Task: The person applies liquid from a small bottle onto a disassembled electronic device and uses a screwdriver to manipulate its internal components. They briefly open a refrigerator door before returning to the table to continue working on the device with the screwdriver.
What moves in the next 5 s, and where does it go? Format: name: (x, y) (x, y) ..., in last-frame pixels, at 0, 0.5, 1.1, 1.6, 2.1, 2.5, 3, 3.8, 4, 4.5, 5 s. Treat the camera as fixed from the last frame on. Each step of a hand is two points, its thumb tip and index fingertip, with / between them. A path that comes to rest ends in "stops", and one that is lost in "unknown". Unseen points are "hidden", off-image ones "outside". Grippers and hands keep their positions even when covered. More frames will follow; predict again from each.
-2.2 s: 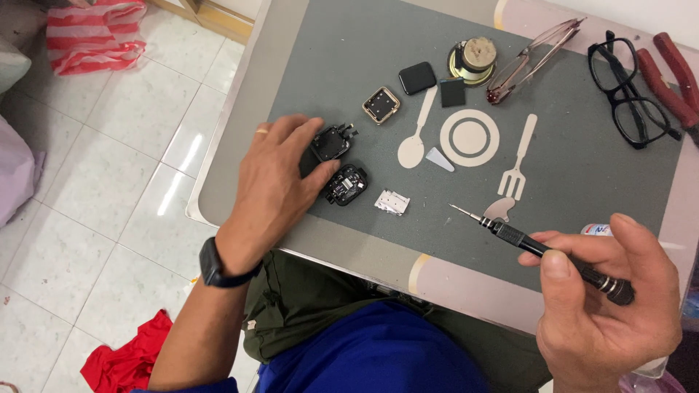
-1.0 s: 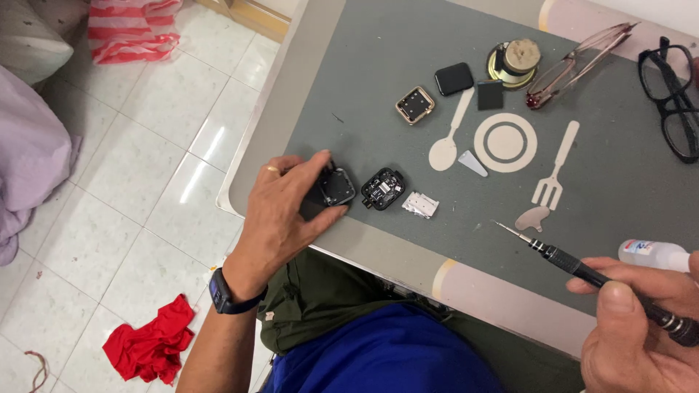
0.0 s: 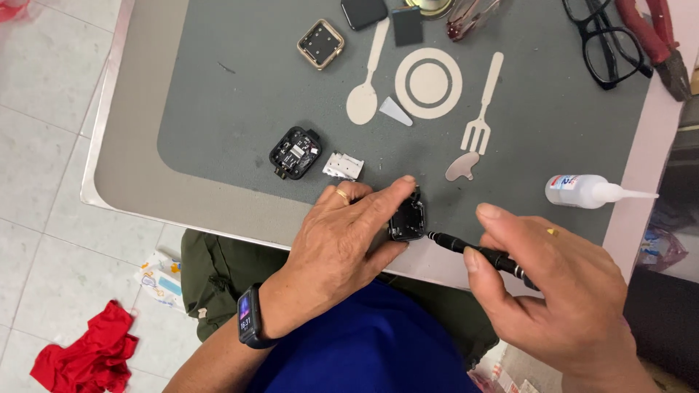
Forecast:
black precision screwdriver: (486, 255) (476, 254) (481, 251) (485, 257) (483, 249) (484, 246) (490, 257) (496, 254) (503, 266) (465, 257) (465, 256)
left hand: (402, 243)/(405, 181) (405, 245)/(408, 183) (404, 247)/(410, 186) (406, 242)/(407, 187) (405, 243)/(406, 185) (404, 242)/(406, 186) (411, 243)/(407, 223) (393, 234)/(396, 229) (372, 213)/(380, 233) (368, 206)/(369, 245) (369, 209)/(371, 243)
right hand: (477, 242)/(491, 214) (465, 238)/(472, 216) (476, 243)/(490, 215) (489, 261)/(514, 230) (491, 254)/(532, 214) (494, 256)/(543, 214) (501, 265)/(557, 228) (511, 261)/(570, 218) (526, 270)/(602, 235) (484, 262)/(550, 230) (481, 264)/(544, 231)

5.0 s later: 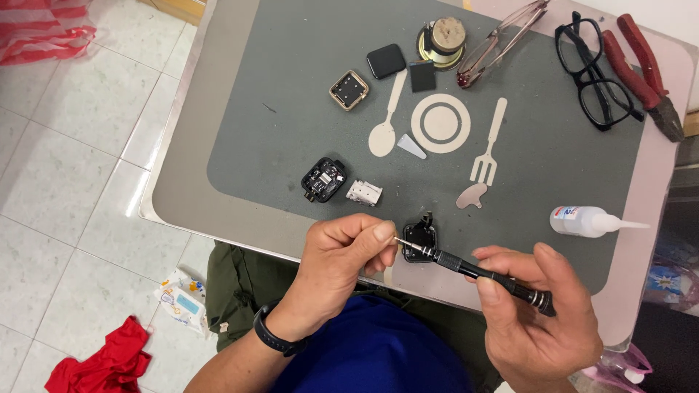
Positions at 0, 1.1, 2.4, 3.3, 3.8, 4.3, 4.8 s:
black precision screwdriver: (475, 272) (482, 277) (486, 280) (500, 279) (488, 273) (481, 270) (479, 270)
left hand: (389, 226)/(390, 258) (395, 227)/(396, 254) (407, 231)/(402, 261) (398, 226)/(403, 246) (418, 260)/(411, 225) (417, 258)/(419, 212) (420, 261)/(422, 211)
right hand: (490, 280)/(545, 250) (499, 281)/(544, 251) (500, 285)/(540, 251) (505, 287)/(568, 256) (490, 272)/(500, 240) (475, 269)/(481, 239) (474, 274)/(473, 238)

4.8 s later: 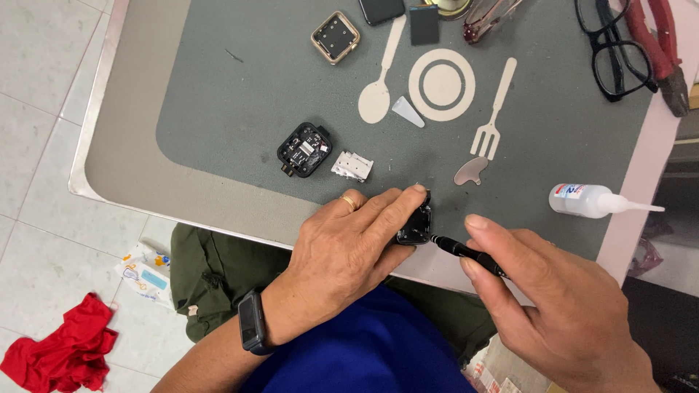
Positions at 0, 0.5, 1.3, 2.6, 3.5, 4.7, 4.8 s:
black precision screwdriver: (481, 258) (463, 257) (465, 256) (433, 244) (433, 245) (457, 250) (429, 244)
right hand: (474, 261)/(476, 223) (464, 262)/(458, 227) (466, 261)/(460, 224) (441, 264)/(434, 219) (455, 254)/(437, 223) (436, 242)/(448, 209) (453, 258)/(430, 224)

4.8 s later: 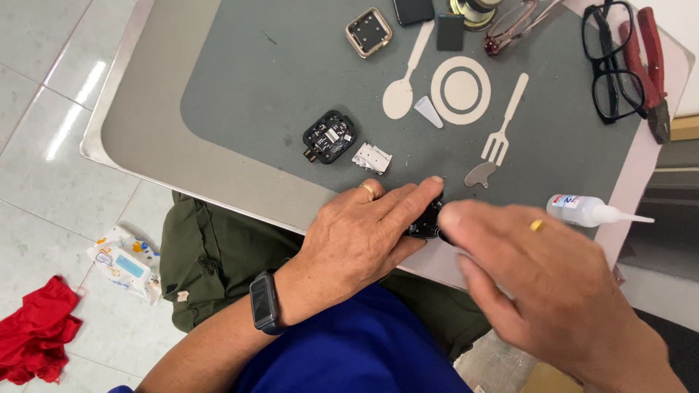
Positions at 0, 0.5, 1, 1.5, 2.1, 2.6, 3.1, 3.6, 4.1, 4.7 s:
black precision screwdriver: (448, 237) (471, 241) (452, 239) (470, 239) (450, 237) (502, 231) (525, 189) (491, 194) stops
black smartwatch body with exposed circuit board: (330, 135) (330, 135) (330, 135) (330, 135) (330, 135) (330, 135) (330, 135) (341, 144) (406, 182) (416, 186)
left hand: (424, 238)/(436, 184) (421, 227)/(434, 182) (421, 236)/(433, 183) (422, 230)/(434, 182) (425, 233)/(436, 185) (424, 232)/(441, 187) (337, 177)/(292, 110) (345, 168)/(320, 116) (407, 203)/(374, 136) (411, 206)/(397, 151)
right hand: (468, 252)/(450, 218) (454, 238)/(463, 199) (466, 239)/(453, 214) (455, 238)/(462, 196) (465, 242)/(452, 211) (522, 250)/(505, 224) (528, 221)/(524, 206) (512, 211)/(515, 198) (440, 198)/(458, 148) (429, 192)/(435, 155)

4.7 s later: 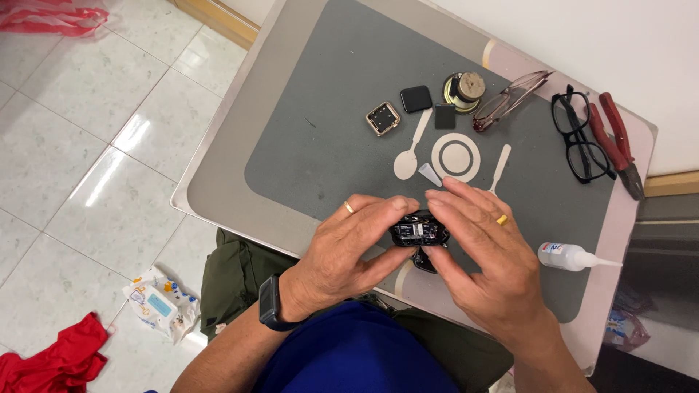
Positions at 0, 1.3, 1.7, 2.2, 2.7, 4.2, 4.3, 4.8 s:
black smartwatch body with exposed circuit board: (418, 229) (394, 223) (387, 216) (389, 211) (386, 207) (365, 191) (365, 191) (380, 208)
left hand: (416, 245)/(403, 204) (393, 236)/(383, 202) (389, 231)/(376, 199) (388, 227)/(374, 195) (382, 232)/(353, 167) (341, 188)/(359, 167) (341, 189)/(360, 167) (383, 224)/(363, 192)
right hand: (429, 235)/(431, 207) (409, 227)/(406, 198) (428, 235)/(449, 206) (515, 257)/(527, 250) (511, 265)/(517, 257) (495, 263)/(503, 249) stops

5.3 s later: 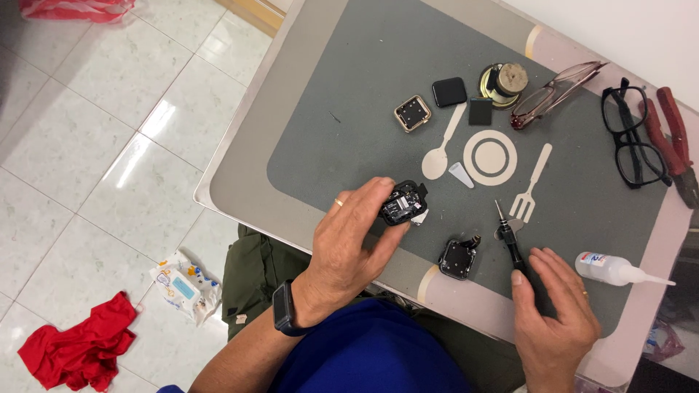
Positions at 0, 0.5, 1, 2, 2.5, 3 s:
black smartwatch body with exposed circuit board: (403, 203) (402, 201) (402, 200) (358, 176) stops
translucent conical bottle cap: (461, 175) (461, 175) (461, 175) (461, 175) (570, 225) outside
left hand: (406, 217)/(387, 185) (403, 214)/(386, 185) (400, 214)/(391, 186) (465, 220)/(453, 224) (459, 175)/(465, 180) outside
right hand: (524, 270)/(532, 258) (520, 269)/(533, 259) (523, 267)/(528, 263) (578, 292)/(627, 281) (569, 264)/(611, 256) (580, 263)/(618, 261)

